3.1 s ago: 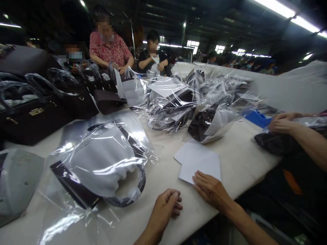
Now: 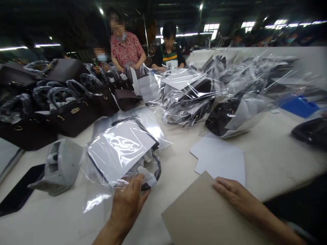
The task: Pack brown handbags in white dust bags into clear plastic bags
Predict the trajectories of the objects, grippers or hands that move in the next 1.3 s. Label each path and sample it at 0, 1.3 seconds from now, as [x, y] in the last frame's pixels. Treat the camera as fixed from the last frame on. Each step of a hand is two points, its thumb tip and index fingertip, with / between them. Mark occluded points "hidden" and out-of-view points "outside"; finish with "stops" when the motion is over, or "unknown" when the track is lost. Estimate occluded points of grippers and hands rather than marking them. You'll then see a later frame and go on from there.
brown handbag in white wrap: [125, 155] [110, 145]
clear plastic bag: [122, 157] [102, 150]
white cardboard sheet: [122, 148] [104, 136]
white cardboard sheet with brown back: [204, 216] [120, 163]
left hand: [146, 187]/[146, 179] [127, 156]/[122, 151]
right hand: [218, 190]/[217, 194] [141, 133]/[140, 138]

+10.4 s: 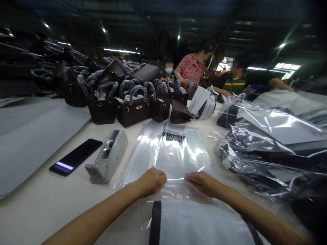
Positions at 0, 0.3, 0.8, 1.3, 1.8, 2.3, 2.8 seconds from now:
clear plastic bag: [171, 170] [171, 172] [172, 170] [175, 170] [174, 169] [172, 167] [167, 165]
left hand: [165, 182]/[164, 186] [169, 178]/[168, 178] [180, 171]/[176, 169] [181, 172]/[177, 171] [180, 159]/[175, 165] [177, 166]/[176, 170] [170, 138]/[171, 142]
right hand: [188, 182]/[188, 188] [185, 178]/[191, 178] [188, 169]/[189, 168] [186, 171]/[192, 173] [188, 173]/[194, 175] [185, 170]/[189, 171] [193, 182]/[192, 185]

